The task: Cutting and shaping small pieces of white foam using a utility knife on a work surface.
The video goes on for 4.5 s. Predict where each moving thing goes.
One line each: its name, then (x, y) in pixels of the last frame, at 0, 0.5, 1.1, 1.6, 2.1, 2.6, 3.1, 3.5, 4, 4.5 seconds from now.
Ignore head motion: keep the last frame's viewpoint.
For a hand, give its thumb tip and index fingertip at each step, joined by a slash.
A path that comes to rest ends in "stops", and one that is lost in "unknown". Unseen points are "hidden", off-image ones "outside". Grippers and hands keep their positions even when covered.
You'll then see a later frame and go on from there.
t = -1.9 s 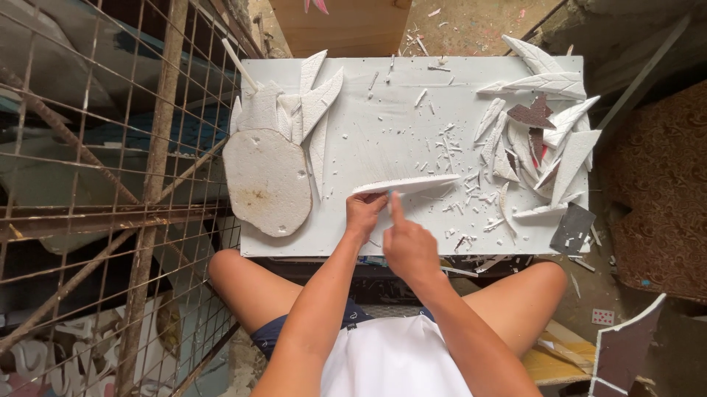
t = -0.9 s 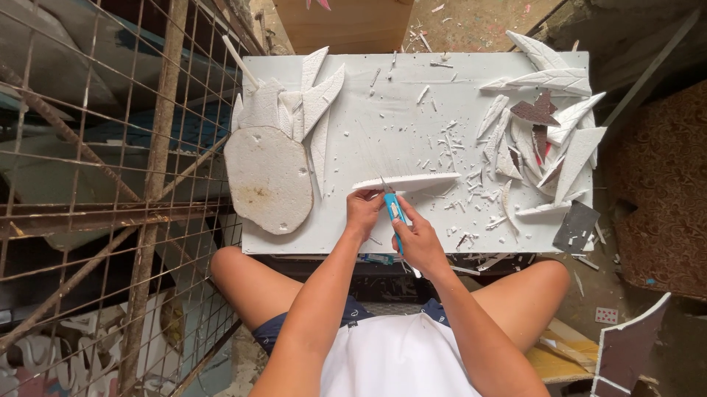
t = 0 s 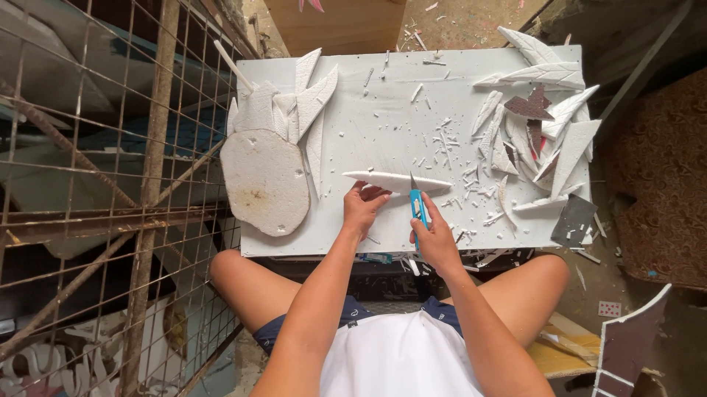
blue utility knife: (418, 206) (407, 207) (393, 199) (392, 198) (391, 196) (407, 208) (402, 208) (402, 208) (419, 201) (428, 209)
right hand: (415, 222)/(422, 195) (412, 227)/(407, 194) (405, 232)/(395, 199) (405, 230)/(396, 200) (404, 226)/(395, 198) (412, 233)/(409, 201) (407, 228)/(406, 199) (407, 229)/(406, 201) (420, 217)/(425, 187) (427, 231)/(427, 197)

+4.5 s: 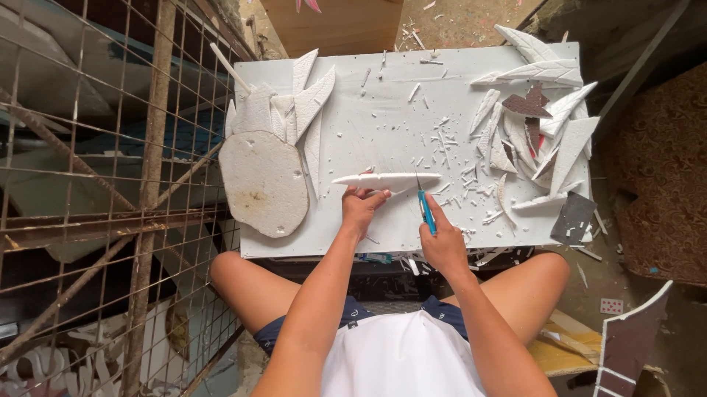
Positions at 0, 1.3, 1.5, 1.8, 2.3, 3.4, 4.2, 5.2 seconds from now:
blue utility knife: (425, 208) (404, 210) (403, 210) (402, 206) (401, 200) (407, 206) (408, 202) (464, 188)
long pointed white foam piece: (386, 181) (380, 183) (380, 184) (381, 184) (381, 185) (379, 183) (381, 184) (416, 170)
left hand: (392, 192)/(374, 180) (394, 189)/(384, 182) (394, 187)/(384, 182) (393, 187)/(385, 184) (393, 190)/(382, 182) (393, 188)/(383, 184) (395, 189)/(385, 184) (377, 168)/(356, 153)
right hand: (425, 230)/(424, 196) (410, 231)/(401, 198) (409, 232)/(400, 199) (411, 228)/(401, 197) (410, 226)/(401, 196) (413, 225)/(409, 196) (413, 218)/(407, 192) (445, 201)/(451, 199)

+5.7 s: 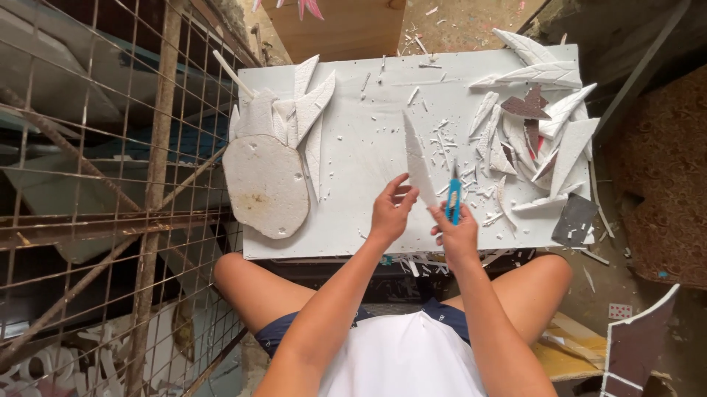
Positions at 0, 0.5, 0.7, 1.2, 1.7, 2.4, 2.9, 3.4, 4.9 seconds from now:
blue utility knife: (454, 197) (432, 198) (417, 192) (387, 168) (388, 167) (389, 175) (387, 173) (389, 176) (400, 218)
long pointed white foam piece: (418, 165) (390, 182) (389, 184) (384, 179) (384, 175) (384, 182) (384, 180) (384, 182) (389, 186)
left hand: (417, 190)/(408, 174) (388, 201)/(378, 189) (387, 191)/(379, 193) (389, 189)/(379, 194) (388, 191)/(382, 194) (386, 201)/(385, 201) stops
right hand: (432, 206)/(441, 206) (428, 213)/(426, 207) (417, 210)/(422, 188) (395, 188)/(392, 166) (395, 190)/(394, 164) (397, 196)/(395, 174) (396, 196)/(395, 171) (397, 200)/(397, 175) (406, 240)/(406, 215)

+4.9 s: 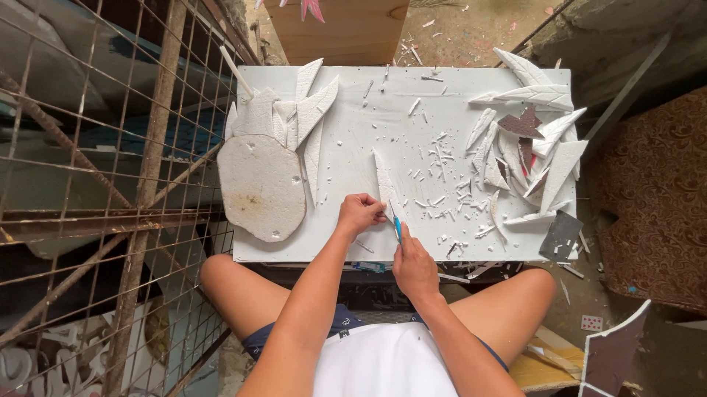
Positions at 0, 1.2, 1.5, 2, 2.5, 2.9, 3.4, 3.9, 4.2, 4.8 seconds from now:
blue utility knife: (397, 226) (413, 233) (390, 182) (388, 182) (388, 182) (390, 191) (394, 204) (396, 217) (398, 227) (401, 251)
right hand: (401, 249)/(403, 224) (415, 249)/(416, 226) (396, 199)/(395, 179) (396, 198)/(395, 180) (398, 200)/(395, 180) (399, 208)/(398, 190) (401, 222)/(401, 203) (401, 236)/(403, 215) (403, 244)/(403, 222) (404, 267)/(406, 245)

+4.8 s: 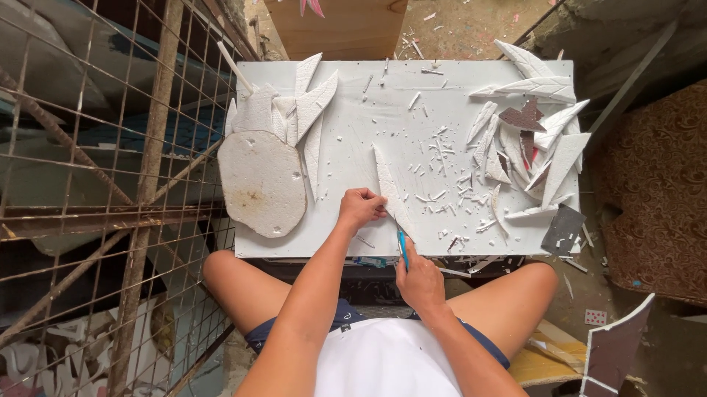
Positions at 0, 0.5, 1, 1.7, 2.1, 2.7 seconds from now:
blue utility knife: (402, 245) (414, 224) (412, 196) (393, 174) stops
right hand: (405, 260)/(407, 238) (414, 242)/(416, 221) (410, 210)/(415, 190) (400, 189)/(396, 170) stops

